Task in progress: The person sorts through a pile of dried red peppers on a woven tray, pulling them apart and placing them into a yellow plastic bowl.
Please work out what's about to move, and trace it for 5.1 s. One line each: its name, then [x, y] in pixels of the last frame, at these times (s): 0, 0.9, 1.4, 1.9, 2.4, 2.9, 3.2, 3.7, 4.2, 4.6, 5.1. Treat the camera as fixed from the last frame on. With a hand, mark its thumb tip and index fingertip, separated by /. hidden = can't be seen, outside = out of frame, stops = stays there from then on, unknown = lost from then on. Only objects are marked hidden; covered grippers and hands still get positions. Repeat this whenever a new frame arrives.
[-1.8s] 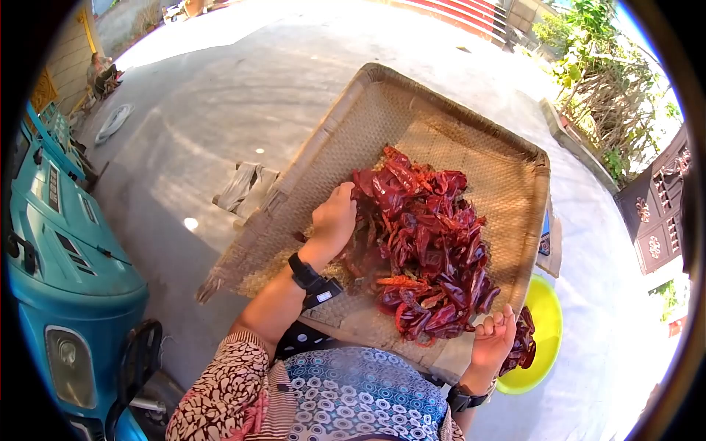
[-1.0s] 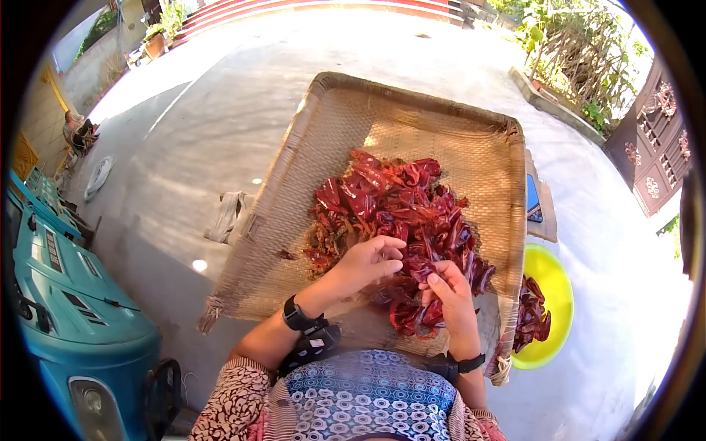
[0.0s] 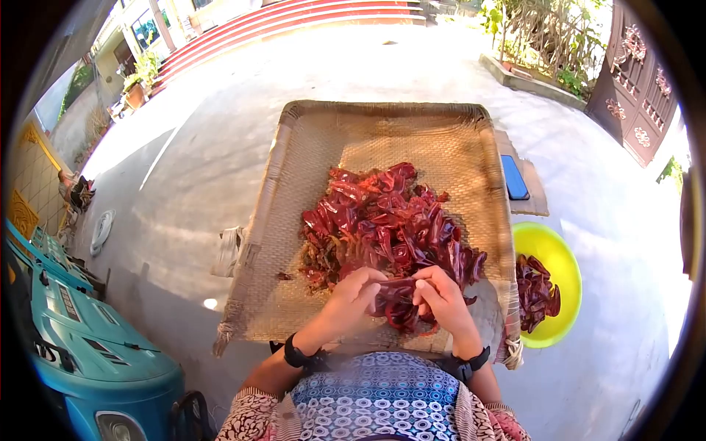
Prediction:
dried red pepper: hidden hidden [400, 252] [428, 257] hidden hidden hidden hidden hidden hidden hidden
dried red pepper: hidden hidden hidden hidden [376, 240] [390, 269] [508, 247] hidden hidden hidden hidden
dried red pepper: hidden hidden hidden hidden hidden hidden [389, 253] [391, 256] [425, 262] [515, 269] hidden
left hand: [378, 285]/[383, 279] [396, 276]/[403, 270] [388, 257]/[391, 250] [386, 261]/[384, 246] [371, 253]/[372, 241] [371, 257]/[381, 261] [381, 264]/[382, 250] [380, 263]/[382, 250] [371, 255]/[368, 240] [369, 255]/[365, 238] [372, 248]/[362, 235]
right hand: [418, 285]/[413, 274] [453, 275]/[447, 279] [430, 272]/[437, 257] [437, 263]/[435, 259] [500, 268]/[491, 258] [403, 271]/[400, 276] [514, 262]/[496, 258] [420, 264]/[424, 247] [439, 259]/[437, 260] [535, 274]/[520, 265] [390, 262]/[390, 255]

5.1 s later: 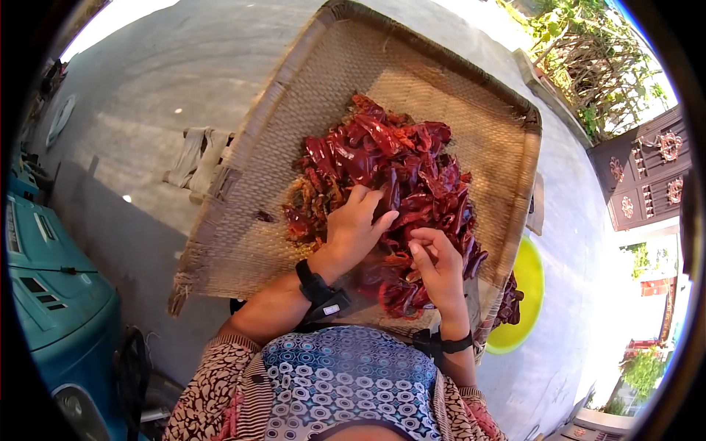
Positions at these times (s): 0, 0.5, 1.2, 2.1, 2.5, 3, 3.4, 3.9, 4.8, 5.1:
dried red pepper: [390, 193] [414, 238] hidden hidden hidden hidden hidden hidden hidden hidden
dried red pepper: [359, 164] [359, 164] [360, 171] [408, 246] [511, 256] hidden hidden hidden hidden hidden
dried red pepper: hidden hidden hidden [331, 155] [333, 156] [336, 157] [411, 255] [514, 273] hidden hidden
dried red pepper: [320, 155] [320, 155] [320, 155] [320, 155] [320, 155] [320, 155] [320, 155] [321, 155] [405, 261] [467, 268]
left hand: [390, 215]/[383, 195] [396, 239]/[405, 222] [352, 188]/[353, 156] [399, 246]/[408, 230] [339, 171]/[337, 152] [337, 157]/[336, 143] [395, 238]/[397, 229] [331, 170]/[321, 150] [379, 263]/[386, 246] [358, 236]/[362, 214]
right hand: [415, 245]/[414, 235] [411, 243]/[414, 234] [518, 281]/[508, 268] [418, 255]/[423, 241] [522, 276]/[524, 271] [527, 296]/[533, 294] [428, 274]/[433, 251] [516, 284]/[512, 274] [410, 259]/[407, 244] [483, 276]/[485, 266]

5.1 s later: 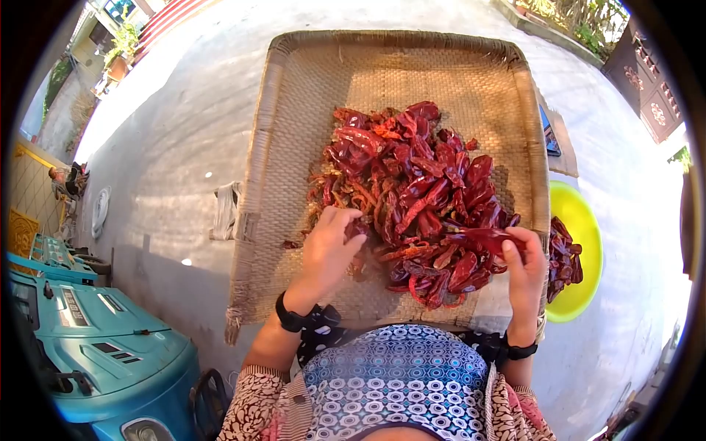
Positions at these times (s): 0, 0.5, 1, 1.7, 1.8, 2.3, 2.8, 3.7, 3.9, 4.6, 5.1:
dried red pepper: [360, 139] [363, 141] [410, 218] [561, 224] [577, 230] hidden hidden hidden hidden hidden hidden
dried red pepper: hidden hidden [363, 153] [363, 150] [365, 150] [389, 223] [497, 220] hidden hidden hidden hidden
dried red pepper: hidden hidden [352, 127] [352, 127] [352, 127] [352, 127] [351, 143] [382, 233] [400, 277] hidden hidden
dried red pepper: hidden hidden hidden hidden hidden hidden hidden hidden hidden [387, 254] [416, 260]
left hand: [365, 239]/[362, 217] [347, 161]/[348, 136] [394, 230]/[395, 207] [359, 164]/[349, 140] [360, 164]/[352, 143] [382, 217]/[383, 209] [363, 181]/[356, 165] [365, 254]/[372, 233] [378, 281]/[394, 273] [362, 262]/[364, 244] [388, 256]/[401, 247]
right hand: [507, 243]/[508, 232] [540, 240]/[552, 226] [454, 238]/[469, 206] [577, 248]/[578, 239] [587, 252]/[587, 245] [460, 247]/[467, 219] [519, 241]/[513, 236] [439, 255]/[437, 237] [407, 249]/[408, 237] [562, 247]/[549, 236] [435, 266]/[429, 261]

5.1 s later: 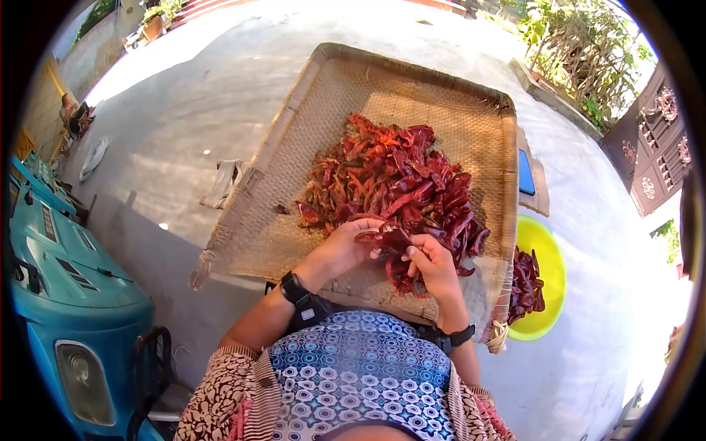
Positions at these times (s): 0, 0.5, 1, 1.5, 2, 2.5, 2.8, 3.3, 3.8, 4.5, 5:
dried red pepper: [395, 237] [513, 233] hidden hidden hidden hidden hidden hidden hidden hidden hidden
dried red pepper: [372, 238] [394, 230] [411, 266] [549, 274] hidden hidden hidden hidden hidden hidden hidden
dried red pepper: hidden hidden hidden [356, 209] [403, 241] [463, 226] hidden hidden hidden hidden hidden
dried red pepper: hidden hidden hidden hidden hidden hidden [388, 241] [405, 245] [442, 233] hidden hidden
left hand: [372, 226]/[385, 223] [378, 233]/[385, 223] [398, 261]/[400, 258] [351, 216]/[355, 201] [397, 230]/[395, 225] [391, 246]/[387, 230] [383, 249]/[384, 230] [394, 248]/[396, 234] [385, 259]/[388, 248] [395, 249]/[395, 244] [398, 246]/[398, 238]
right hand: [411, 246]/[405, 243] [510, 253]/[504, 245] [421, 265]/[418, 261] [537, 264]/[527, 252] [414, 258]/[416, 242] [465, 244]/[458, 243] [522, 258]/[514, 246] [417, 250]/[419, 235] [461, 241]/[452, 237] [517, 255]/[509, 242] [420, 255]/[417, 250]

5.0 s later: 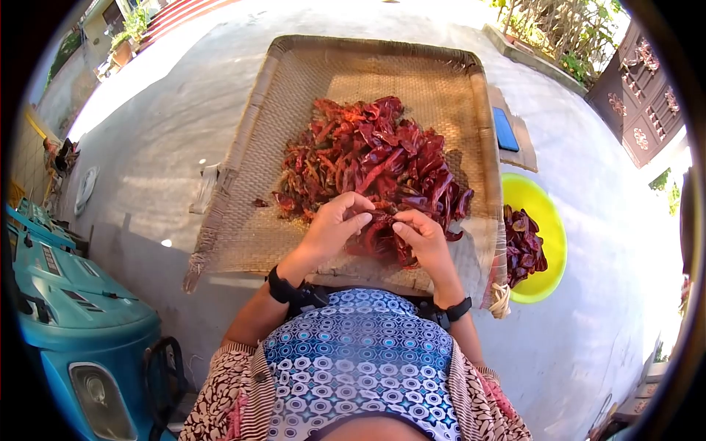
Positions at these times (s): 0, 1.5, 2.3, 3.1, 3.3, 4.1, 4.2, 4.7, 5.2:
dried red pepper: [381, 220] [509, 206] hidden hidden hidden hidden hidden hidden hidden
dried red pepper: hidden [367, 245] [388, 238] hidden hidden hidden hidden hidden hidden
dried red pepper: hidden hidden hidden [445, 177] [440, 194] [388, 209] [389, 212] [522, 190] hidden
left hand: [371, 217]/[371, 209] [360, 255]/[354, 242] [375, 244]/[377, 240] [371, 199]/[383, 197] [363, 204]/[378, 197] [372, 218]/[379, 217] [373, 220]/[381, 219] [368, 211]/[380, 208] [368, 213]/[379, 207]
right hand: [396, 224]/[393, 220] [516, 216]/[504, 208] [403, 234]/[398, 232] [447, 179]/[453, 169] [454, 183]/[458, 173] [403, 204]/[402, 191] [406, 208]/[405, 198] [495, 200]/[489, 193] [438, 212]/[438, 199]

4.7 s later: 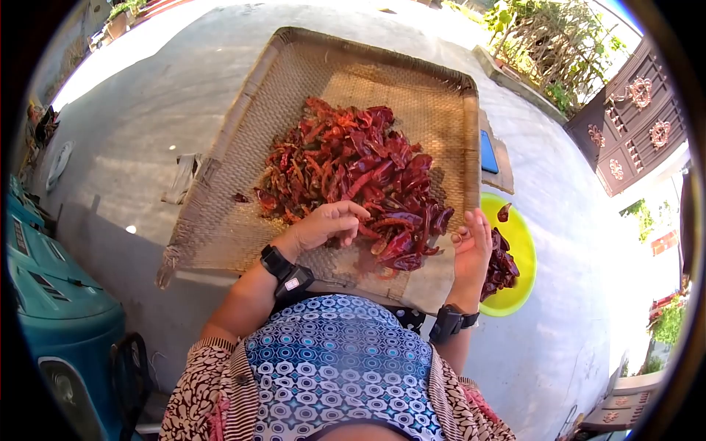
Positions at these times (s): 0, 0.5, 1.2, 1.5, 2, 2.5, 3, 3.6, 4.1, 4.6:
dried red pepper: hidden [407, 215] [366, 224] [509, 213] [484, 220] stops
dried red pepper: hidden hidden hidden hidden hidden [403, 214] [363, 222] hidden hidden hidden
dried red pepper: hidden hidden hidden hidden hidden hidden hidden [424, 232] [396, 224] [370, 236]
right hand: [478, 219]/[472, 211] [422, 225]/[423, 212] [381, 230]/[381, 223] [492, 216]/[484, 207] [404, 215]/[404, 196] [402, 221]/[408, 200] [372, 226]/[372, 222] [426, 244]/[424, 232] [401, 240]/[405, 231] [384, 247]/[382, 235]

